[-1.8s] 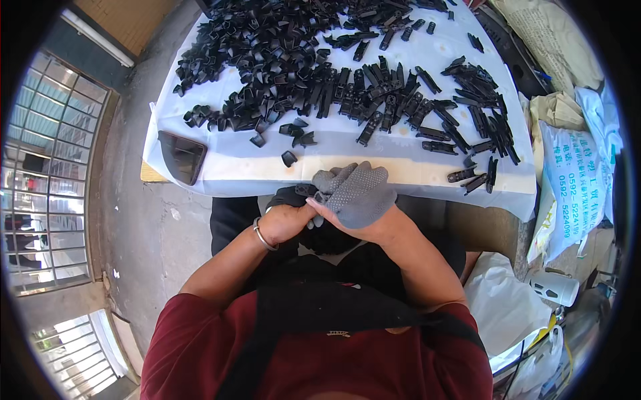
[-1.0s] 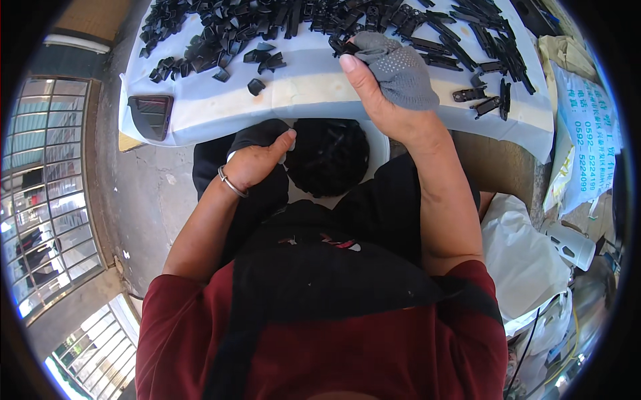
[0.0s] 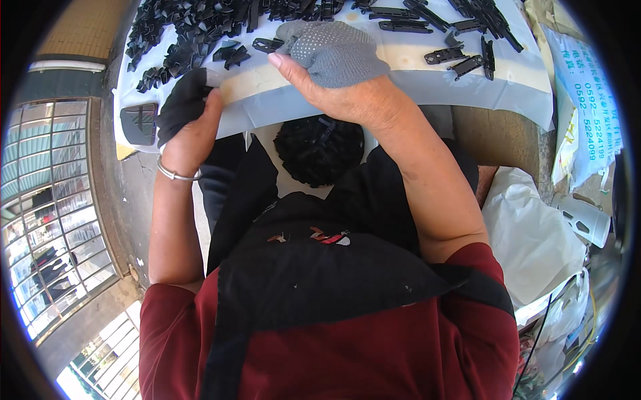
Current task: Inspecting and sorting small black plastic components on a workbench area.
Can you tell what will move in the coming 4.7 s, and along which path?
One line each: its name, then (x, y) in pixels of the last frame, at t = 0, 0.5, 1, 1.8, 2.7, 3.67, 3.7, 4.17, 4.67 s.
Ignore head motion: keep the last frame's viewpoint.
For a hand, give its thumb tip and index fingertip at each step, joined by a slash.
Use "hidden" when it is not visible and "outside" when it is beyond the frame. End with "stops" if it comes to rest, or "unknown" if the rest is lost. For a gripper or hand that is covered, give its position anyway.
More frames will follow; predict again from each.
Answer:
long black plastic piece: (267, 45) (253, 103) (258, 91) (259, 101) hidden hidden hidden hidden hidden
long black plastic piece: (308, 24) (308, 24) (308, 24) (308, 24) hidden (269, 70) (269, 70) (272, 70) (270, 81)
left hand: (215, 91)/(212, 78) (250, 97)/(264, 68) (261, 87)/(265, 78) (221, 89)/(250, 104) (241, 46)/(233, 39) (253, 79)/(248, 59) (253, 80)/(248, 59) (224, 74)/(249, 53) (240, 77)/(254, 59)
right hand: (271, 66)/(286, 49) (272, 113)/(256, 83) (268, 105)/(270, 71) (276, 118)/(282, 92) (310, 39)/(315, 32) (276, 91)/(276, 68) (276, 93)/(276, 70) (268, 98)/(265, 65) (271, 93)/(268, 54)

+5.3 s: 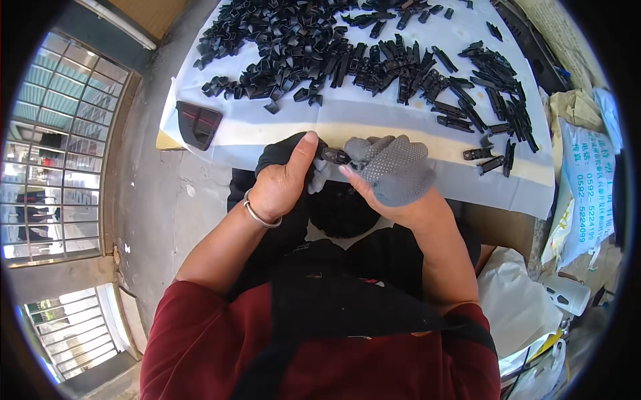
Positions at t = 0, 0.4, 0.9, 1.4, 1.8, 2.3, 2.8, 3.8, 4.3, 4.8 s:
long black plastic piece: (335, 156) (332, 171) hidden hidden hidden hidden hidden hidden hidden hidden
long black plastic piece: hidden hidden hidden (442, 100) (433, 103) (414, 99) (397, 95) (338, 166) (335, 171) hidden
left hand: (309, 135)/(324, 149) (324, 154)/(324, 167) (356, 177)/(350, 171) (364, 206)/(363, 203) (355, 188)/(357, 185) (326, 209)/(328, 213) (329, 184)/(335, 184) (306, 143)/(324, 161) (318, 150)/(329, 162) (310, 112)/(300, 100)
right hand: (345, 173)/(355, 152) (333, 183)/(341, 156) (464, 116)/(467, 107) (440, 121)/(448, 108) (438, 120)/(442, 108) (390, 108)/(393, 101) (400, 109)/(408, 109) (343, 185)/(354, 163) (334, 183)/(336, 160) (389, 57)/(400, 46)

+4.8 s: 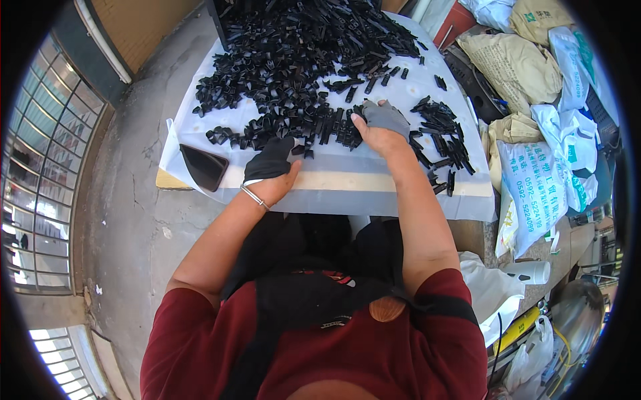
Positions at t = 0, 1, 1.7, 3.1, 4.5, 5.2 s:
left hand: (300, 162)/(291, 153) (294, 165)/(293, 158) (306, 203)/(307, 178) (309, 166)/(310, 156) (310, 186)/(314, 190) (296, 159)/(288, 153)
right hand: (358, 118)/(366, 108) (356, 156)/(360, 152) (317, 219)/(314, 201) (355, 178)/(359, 173) (335, 214)/(337, 196) (341, 170)/(348, 167)

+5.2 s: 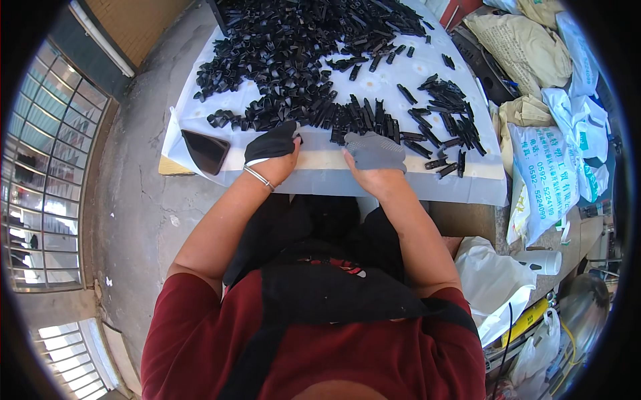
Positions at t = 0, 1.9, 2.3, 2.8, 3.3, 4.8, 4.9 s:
long black plastic piece: hidden hidden (326, 131) (326, 131) (326, 131) (326, 179) (326, 183)
left hand: (300, 139)/(293, 133) (280, 134)/(271, 130) (288, 148)/(290, 142) (321, 184)/(324, 160) (310, 171)/(314, 192) (315, 183)/(323, 185) (317, 182)/(322, 187)
right hand: (347, 150)/(356, 147) (339, 147)/(348, 144) (359, 151)/(361, 143) (325, 201)/(323, 186) (331, 197)/(336, 181) (334, 189)/(333, 168) (329, 192)/(328, 174)

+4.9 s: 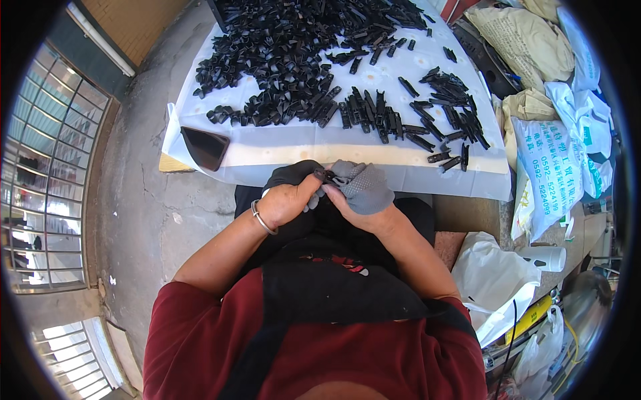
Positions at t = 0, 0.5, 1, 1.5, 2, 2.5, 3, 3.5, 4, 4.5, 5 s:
long black plastic piece: hidden hidden hidden hidden hidden hidden (329, 140) (333, 143) (316, 191) (324, 186) (327, 184)
left hand: (317, 177)/(322, 182) (307, 159)/(318, 171) (314, 173)/(315, 181) (317, 179)/(319, 188) (285, 133)/(286, 117) (274, 141)/(274, 126) (265, 144)/(262, 129) (281, 164)/(286, 156) (310, 183)/(314, 174) (320, 189)/(323, 182) (310, 179)/(322, 181)
right hand: (330, 186)/(328, 169) (335, 190)/(339, 177) (320, 200)/(325, 183) (323, 198)/(325, 186) (322, 130)/(328, 123) (328, 139)/(332, 127) (346, 147)/(345, 142) (338, 155)/(344, 147) (317, 201)/(323, 184) (332, 193)/(336, 180) (325, 191)/(325, 183)

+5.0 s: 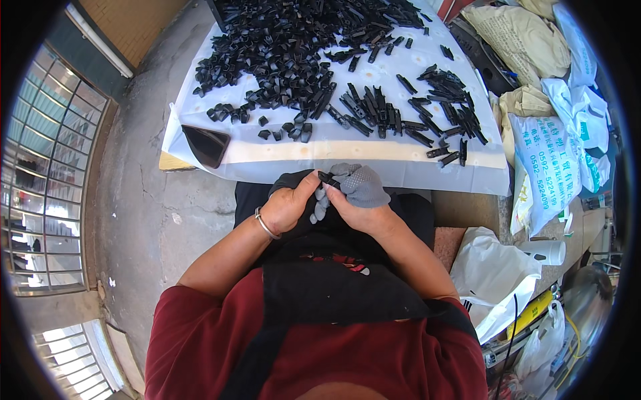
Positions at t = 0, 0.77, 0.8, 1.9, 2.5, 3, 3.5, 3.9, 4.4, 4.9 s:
left hand: (311, 175)/(323, 178) (301, 164)/(307, 184) (301, 165)/(306, 185) (275, 137)/(272, 127) (309, 191)/(324, 159) (304, 193)/(309, 173) (302, 170)/(309, 178) (303, 173)/(307, 182) (309, 177)/(303, 187) (297, 143)/(292, 129)
right hand: (327, 187)/(326, 179) (327, 195)/(332, 179) (327, 195)/(332, 178) (356, 133)/(364, 131) (318, 198)/(316, 176) (308, 199)/(311, 185) (324, 196)/(330, 181) (319, 204)/(323, 189) (319, 203)/(322, 188) (345, 134)/(343, 128)

